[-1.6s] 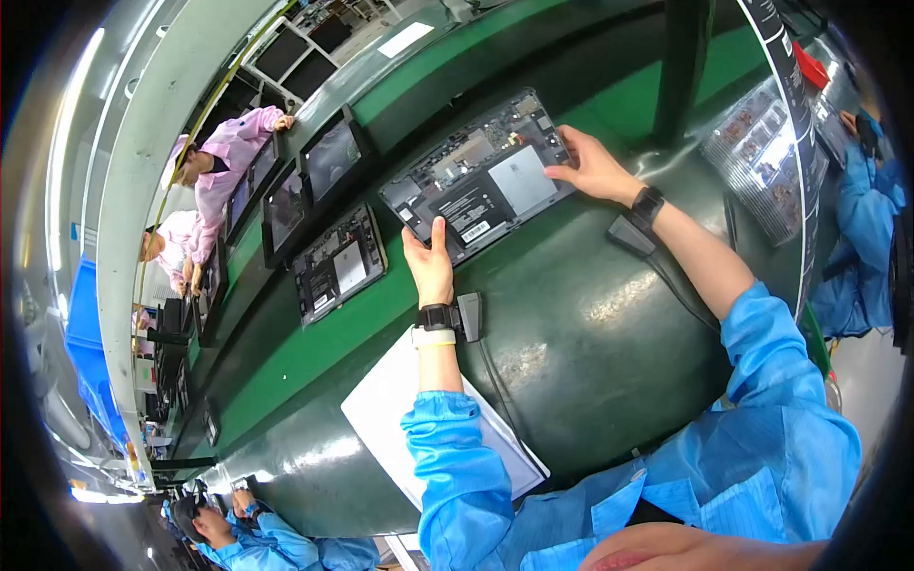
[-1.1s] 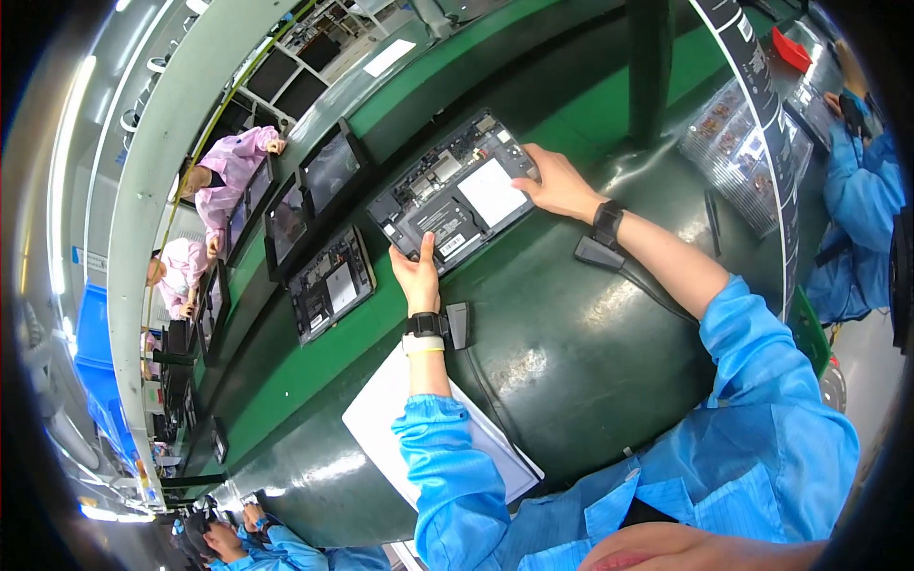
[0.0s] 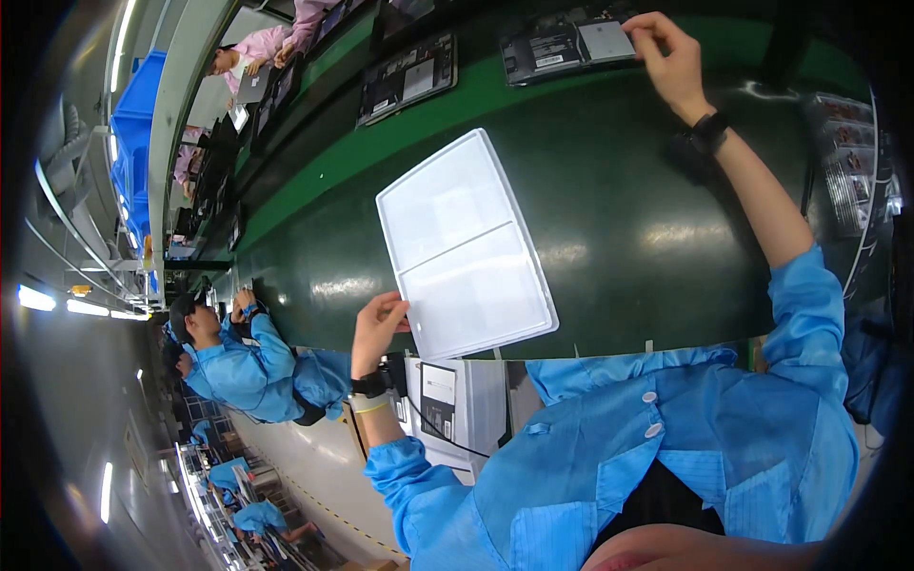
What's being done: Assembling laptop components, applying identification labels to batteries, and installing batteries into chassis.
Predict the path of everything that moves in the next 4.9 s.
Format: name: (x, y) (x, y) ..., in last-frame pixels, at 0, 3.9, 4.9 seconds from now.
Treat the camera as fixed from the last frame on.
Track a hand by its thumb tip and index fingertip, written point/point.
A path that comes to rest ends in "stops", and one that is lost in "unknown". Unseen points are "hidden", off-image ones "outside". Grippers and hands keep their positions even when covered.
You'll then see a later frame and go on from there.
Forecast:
white plastic battery tray: (446, 407) (446, 407) (484, 221)
left hand: (403, 303)/(399, 292) (538, 407)/(518, 395) (513, 304)/(498, 251)
right hand: (634, 29)/(626, 26) (562, 134)/(563, 144) (567, 139)/(566, 145)

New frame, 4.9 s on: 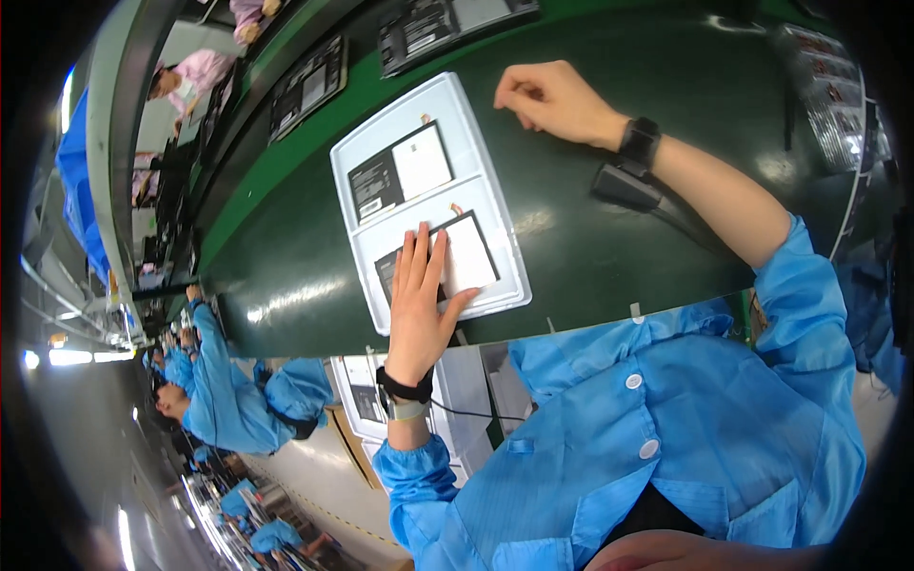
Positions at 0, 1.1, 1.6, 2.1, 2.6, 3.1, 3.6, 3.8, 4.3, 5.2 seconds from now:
white plastic battery tray: (426, 203) (415, 225) (375, 254) stops
white plastic battery tray: hidden hidden (423, 483) (433, 479) (425, 481) (424, 479) (394, 485) (383, 478) (397, 328) (673, 156)
flat silver battery with black edges: hidden hidden (405, 483) (405, 483) (405, 483) (401, 484) (356, 477) (346, 471) (357, 293) (650, 90)
left hand: (468, 290)/(442, 233) (415, 299)/(381, 234) (294, 361)/(282, 343) (417, 498)/(434, 504) (411, 502)/(422, 508) (402, 511)/(413, 508) (354, 512)/(365, 512) (350, 504)/(361, 505) (301, 352)/(318, 341) (639, 232)/(633, 122)
right hand: (504, 98)/(505, 105) (500, 110)/(502, 115) (531, 90)/(537, 100) (519, 101)/(526, 113) (529, 91)/(534, 103) (529, 93)/(534, 104) (528, 90)/(531, 102) (518, 89)/(521, 101) (490, 253)/(471, 231) (777, 204)/(786, 163)

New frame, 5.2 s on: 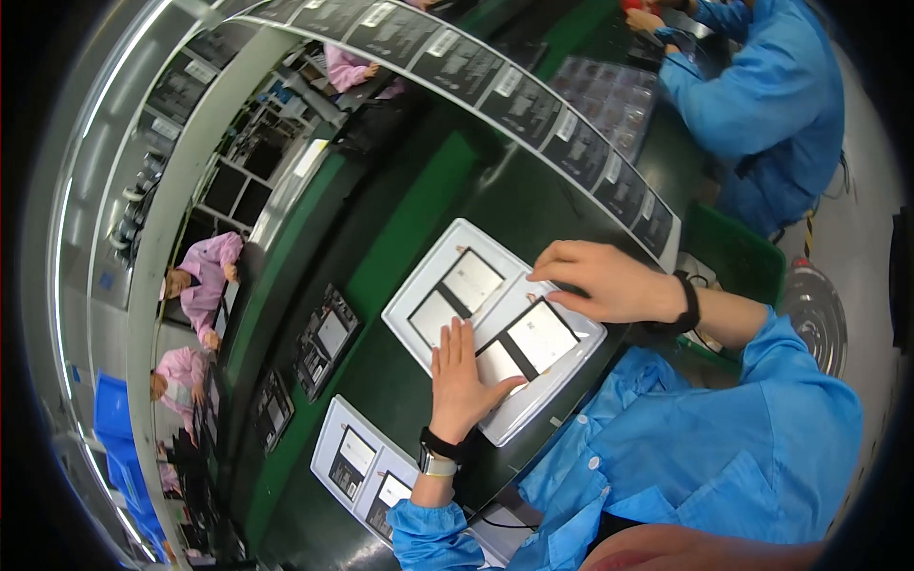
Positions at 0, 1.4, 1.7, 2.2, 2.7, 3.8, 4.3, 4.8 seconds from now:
long strip of black labels: (517, 100) (544, 122) (575, 120) (594, 129) (561, 135) (499, 168) stops
black barcode label: hidden (627, 226) (619, 229) (627, 228) (608, 235) (495, 370) (463, 292) (478, 185)
left hand: (520, 380)/(464, 323) (622, 277)/(617, 256) (617, 269)/(617, 255) (615, 273)/(611, 258) (595, 269)/(597, 258) (467, 409)/(467, 395) (447, 356)/(436, 327) (464, 358)/(455, 325)
right hand: (560, 291)/(538, 266) (638, 273)/(629, 257) (636, 270)/(625, 256) (629, 269)/(615, 250) (622, 269)/(607, 242) (475, 337)/(475, 326) (477, 271)/(482, 268) (495, 174)/(492, 172)

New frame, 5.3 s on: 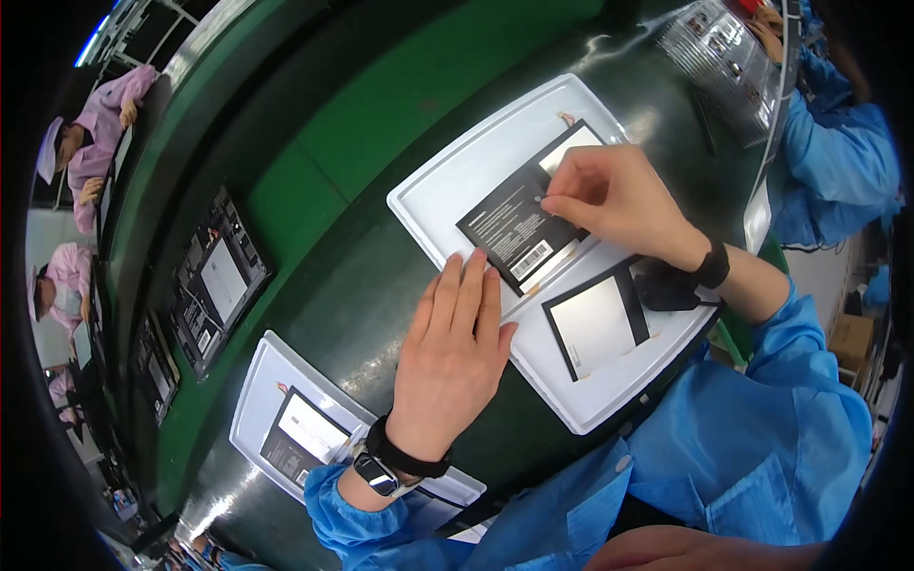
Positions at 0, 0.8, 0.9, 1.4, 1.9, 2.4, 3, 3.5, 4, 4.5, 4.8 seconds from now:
black barcode label: (517, 231) (507, 228) (510, 226) (512, 221) (518, 235) (487, 242) (499, 227) stops
black barcode label: hidden hidden hidden hidden hidden hidden hidden hidden (792, 174) (799, 192) (823, 156)
left hand: (502, 328)/(491, 276) (495, 333)/(478, 273) (496, 332)/(481, 270) (496, 328)/(500, 271) (510, 327)/(504, 273) (502, 322)/(488, 266) (517, 307)/(494, 253) (506, 312)/(489, 259) (677, 317)/(713, 253) (812, 264)/(835, 244) (816, 248)/(848, 218)
right hand: (550, 204)/(559, 204) (550, 213)/(561, 214) (551, 215)/(562, 213) (552, 211)/(563, 210) (561, 191)/(582, 194) (556, 319)/(518, 203) (581, 294)/(541, 183) unknown

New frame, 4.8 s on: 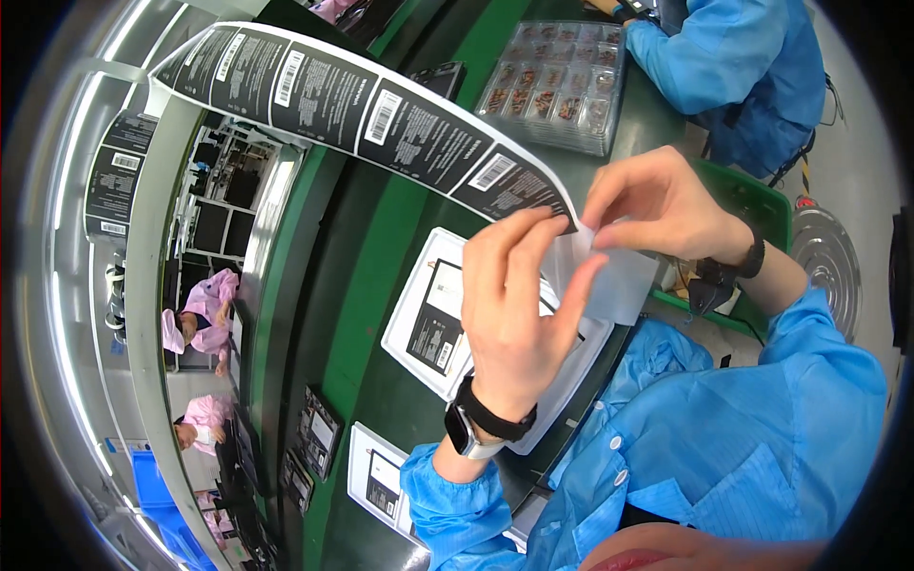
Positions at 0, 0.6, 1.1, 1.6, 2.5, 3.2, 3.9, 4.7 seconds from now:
long strip of black labels: (393, 126) (382, 144) (539, 220) stops
black barcode label: (514, 193) (469, 245) (487, 356) (513, 354) (529, 339) (516, 372) (517, 372) (498, 371)
left hand: (583, 257)/(559, 220) (430, 264)/(432, 255) (482, 415)/(485, 400) (501, 411)/(470, 385) (522, 421)/(490, 389) (514, 425)/(490, 396) (513, 424)/(501, 393) (528, 434)/(522, 405)
right hand: (603, 243)/(586, 224) (592, 246)/(561, 223) (541, 308)/(504, 273) (536, 337)/(538, 324) (547, 325)/(554, 323) (535, 361)/(544, 359) (536, 359)/(544, 355) (528, 419)/(503, 386)

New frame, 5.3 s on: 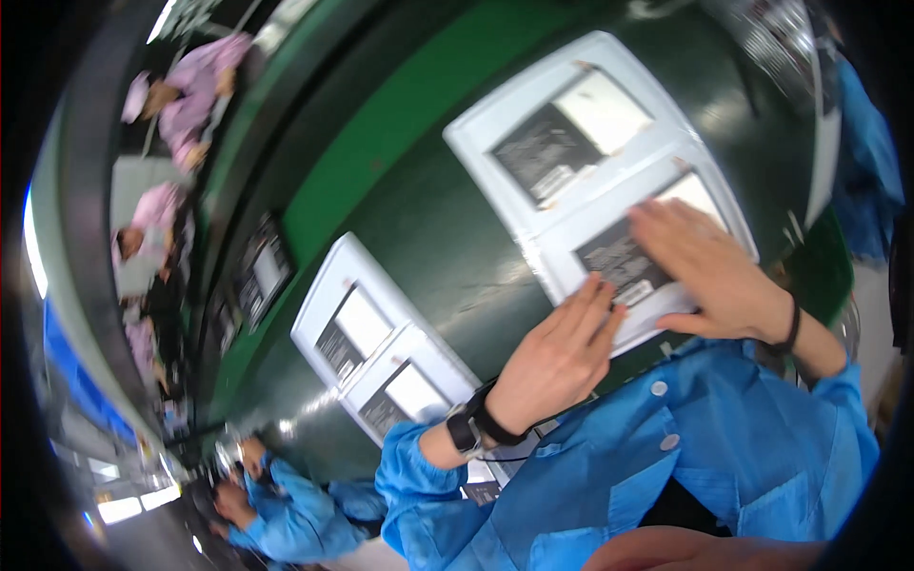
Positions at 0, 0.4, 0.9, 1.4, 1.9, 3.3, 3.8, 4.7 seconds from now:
white plastic battery tray: (600, 193) (590, 206) (433, 305) (382, 356) (377, 337) stops
black barcode label: (546, 154) (546, 154) (370, 250) (338, 339) (341, 336) (387, 268) (483, 186) (485, 178)
black barcode label: (624, 261) (615, 270) (451, 362) (399, 405) (405, 408) (405, 408) hidden hidden
flat silver battery with black edges: (573, 136) (573, 136) (395, 224) (348, 320) (356, 318) (383, 228) (476, 148) (456, 143)
left hand: (599, 350)/(621, 307) (565, 309)/(518, 262) (404, 388)/(368, 357) (377, 418)/(359, 406) (364, 371)/(336, 354) (372, 232)/(355, 219) (487, 141)/(438, 118) (462, 133)/(415, 108)
right hand: (663, 323)/(642, 226) (711, 204)/(696, 150) (556, 280)/(515, 231) (450, 360)/(417, 318) (452, 291)/(476, 280) (421, 196)/(420, 190) (507, 89)/(504, 97) (490, 110)/(491, 109)

